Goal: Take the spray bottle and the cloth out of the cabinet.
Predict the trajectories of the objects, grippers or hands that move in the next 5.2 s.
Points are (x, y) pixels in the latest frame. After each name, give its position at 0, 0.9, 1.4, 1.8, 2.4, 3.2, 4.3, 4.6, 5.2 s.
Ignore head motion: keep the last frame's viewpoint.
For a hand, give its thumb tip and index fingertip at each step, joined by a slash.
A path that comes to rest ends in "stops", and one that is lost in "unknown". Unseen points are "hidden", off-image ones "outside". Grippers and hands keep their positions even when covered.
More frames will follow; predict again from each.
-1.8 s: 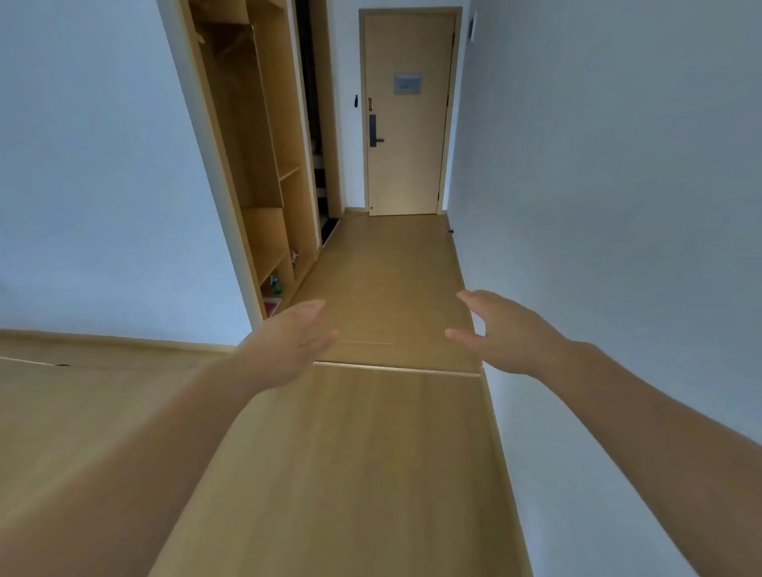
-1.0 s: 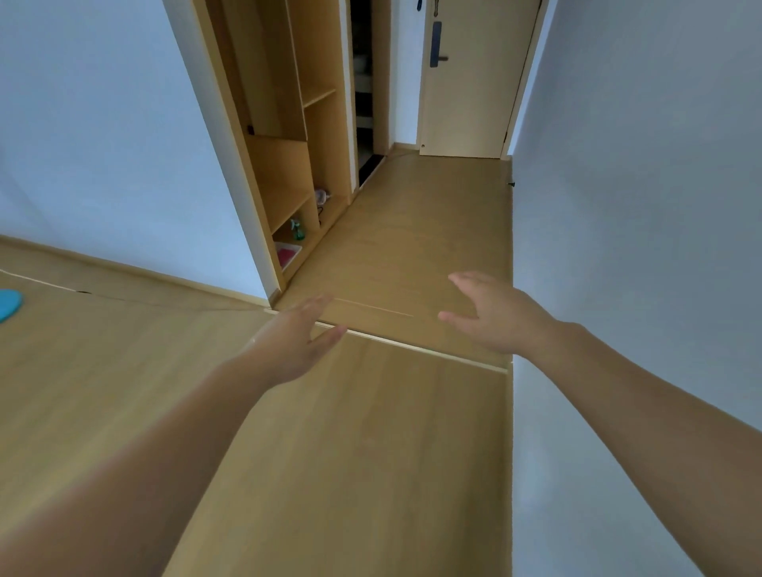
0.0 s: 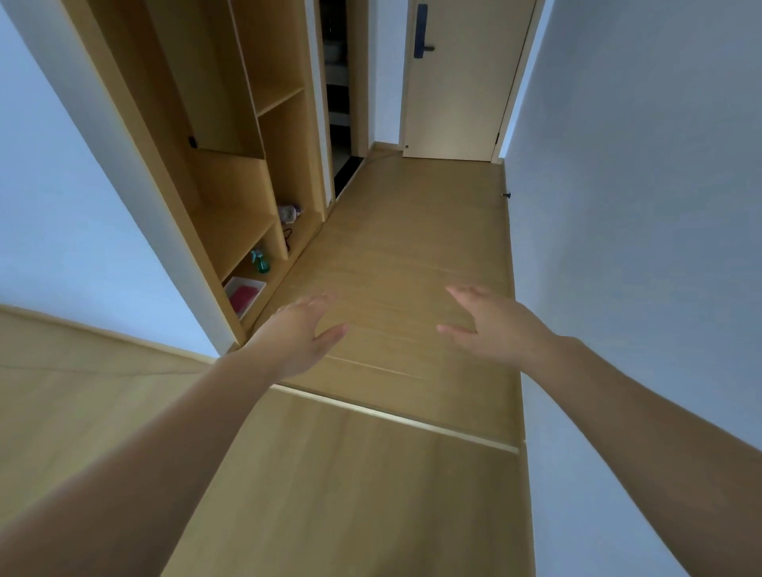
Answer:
left hand: (347, 325)/(340, 290) (398, 211)/(381, 198) (351, 169)/(337, 166) (322, 153)/(309, 156) (299, 142)/(281, 142) (237, 144)/(218, 144) (254, 229)/(242, 232) (262, 261)/(250, 262) (260, 277)/(249, 274)
right hand: (438, 324)/(447, 280) (443, 194)/(437, 177) (389, 155)/(381, 142) (351, 135)/(343, 125) (317, 123)/(303, 117) (251, 130)/(238, 125) (256, 218)/(248, 219) (266, 252)/(258, 253) (269, 270)/(262, 267)

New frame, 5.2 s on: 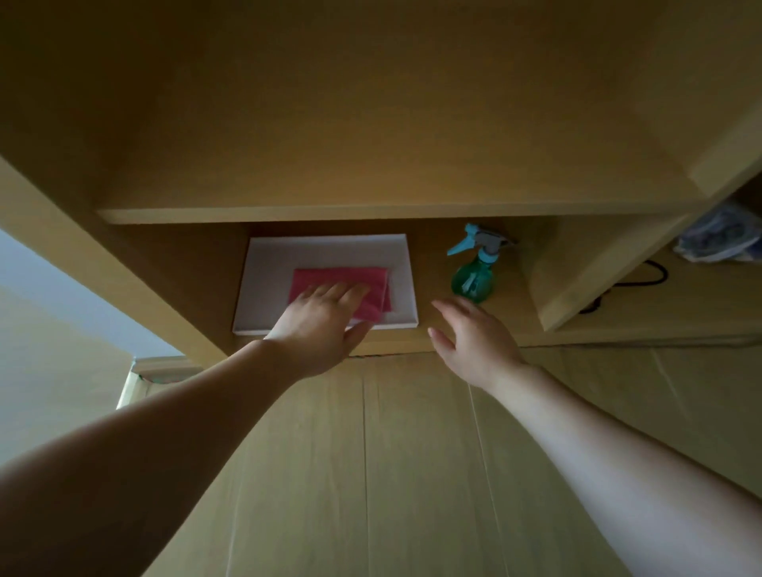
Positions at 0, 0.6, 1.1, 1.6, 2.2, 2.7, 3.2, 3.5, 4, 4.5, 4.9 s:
teal spray bottle: (477, 267) (477, 267) (458, 291) (309, 359) (230, 377) (217, 368) (216, 373) (224, 377) (276, 378) (248, 243) hidden
pink cloth: (342, 293) (342, 293) (342, 293) (342, 293) (342, 293) (342, 293) (332, 290) (329, 295) (250, 322) (149, 4) hidden
left hand: (370, 319)/(366, 277) (365, 323)/(361, 283) (378, 329)/(380, 287) (302, 338)/(301, 302) (233, 358)/(224, 325) (219, 351)/(207, 330) (222, 355)/(214, 334) (229, 367)/(221, 336) (262, 361)/(262, 336) (215, 171)/(212, 121) unknown
right hand: (430, 325)/(432, 294) (474, 266)/(489, 222) (466, 280)/(461, 260) (320, 331)/(306, 296) (336, 332)/(337, 317) (332, 306)/(333, 285) (342, 309)/(333, 297) (354, 293)/(342, 279) (286, 321)/(259, 311) (255, 114)/(236, 63) unknown

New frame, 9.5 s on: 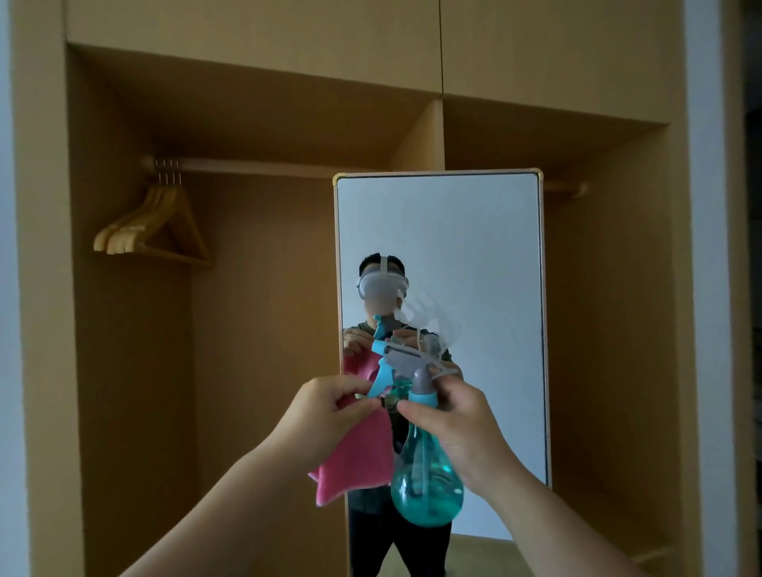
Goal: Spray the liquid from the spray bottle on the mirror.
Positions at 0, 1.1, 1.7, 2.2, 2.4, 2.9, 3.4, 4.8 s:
teal spray bottle: (424, 446) (457, 359) (512, 356) (572, 375) (578, 407) (580, 464) (560, 482) outside
pink cloth: (356, 454) (321, 388) (341, 391) (382, 397) (387, 415) (385, 451) (373, 463) (325, 558)
left hand: (379, 395)/(388, 394) (309, 352)/(318, 345) (333, 354)/(342, 351) (375, 361)/(384, 359) (381, 379)/(389, 377) (378, 417)/(388, 413) (365, 426)/(375, 424) (317, 518)/(330, 509)
right hand: (399, 406)/(400, 393) (433, 301)/(430, 300) (494, 295)/(482, 290) (562, 314)/(553, 317) (558, 340)/(547, 326) (544, 382)/(541, 376) (531, 410)/(519, 390) (448, 526)/(443, 526)

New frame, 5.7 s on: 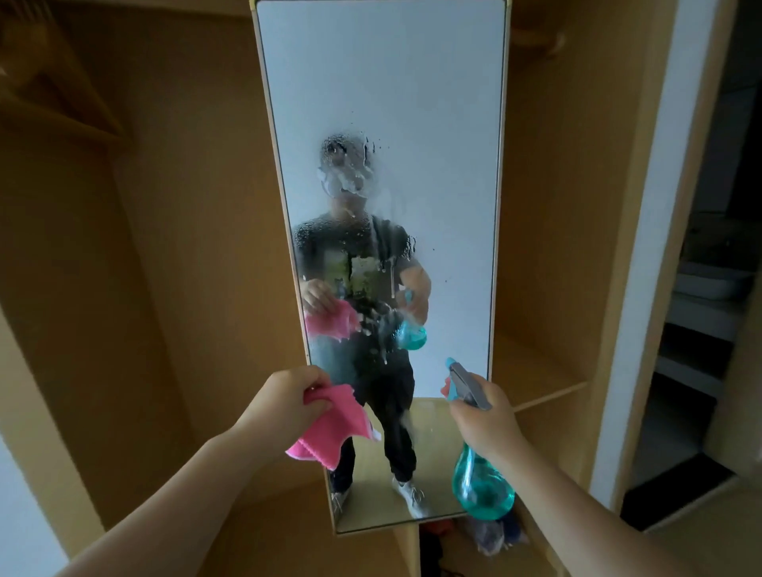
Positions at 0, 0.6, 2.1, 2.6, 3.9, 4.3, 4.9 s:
teal spray bottle: (479, 458) (531, 478) (504, 565) (447, 558) outside outside outside
pink cloth: (332, 426) (368, 435) (346, 510) (303, 539) outside outside (374, 565)
left hand: (326, 397)/(336, 393) (362, 406)/(372, 402) (340, 487)/(348, 475) (292, 515)/(305, 502) (300, 560)/(311, 550) (308, 558)/(318, 547) (364, 542)/(376, 533)
right hand: (456, 403)/(451, 401) (508, 417)/(497, 395) (471, 504)/(463, 500) (416, 506)/(402, 484) outside outside (493, 571)/(485, 563)

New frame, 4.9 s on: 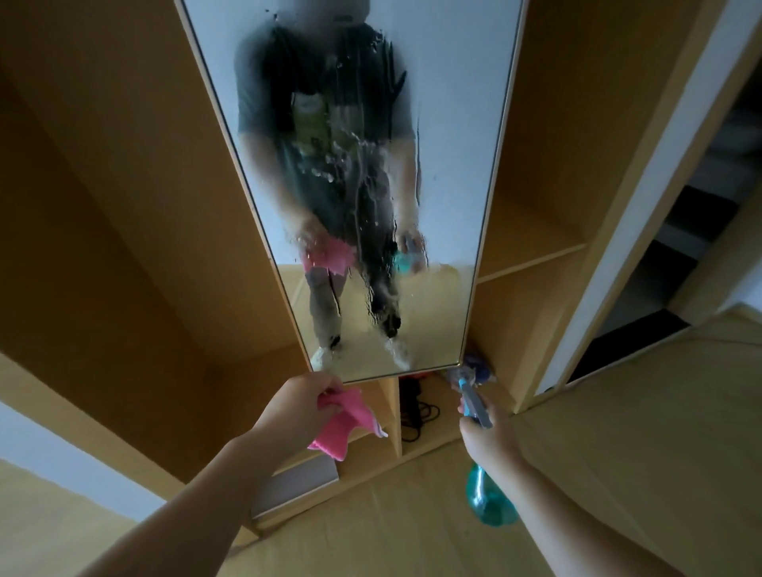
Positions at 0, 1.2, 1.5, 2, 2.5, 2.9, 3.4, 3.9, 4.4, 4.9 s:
teal spray bottle: (486, 470) (444, 166) (440, 282) (458, 307) (571, 304) (659, 312) (715, 241) (620, 199) (519, 189) (492, 201)
pink cloth: (345, 422) (269, 244) (291, 303) (320, 326) (424, 356) (518, 365) (613, 297) (574, 262) (542, 253) (535, 239)
left hand: (335, 402)/(347, 395) (251, 206)/(266, 205) (282, 268)/(294, 267) (307, 298)/(321, 296) (413, 329)/(424, 327) (506, 338)/(519, 337) (600, 277)/(604, 270) (564, 241)/(571, 236) (536, 252)/(536, 236) (528, 241)/(536, 224)
right hand: (465, 419)/(459, 413) (411, 58)/(421, 54) (399, 218)/(388, 200) (416, 243)/(420, 243) (530, 247)/(558, 218) (638, 273)/(650, 266) (700, 219)/(691, 194) (614, 179)/(604, 164) (514, 173)/(505, 166) (486, 182)/(478, 180)

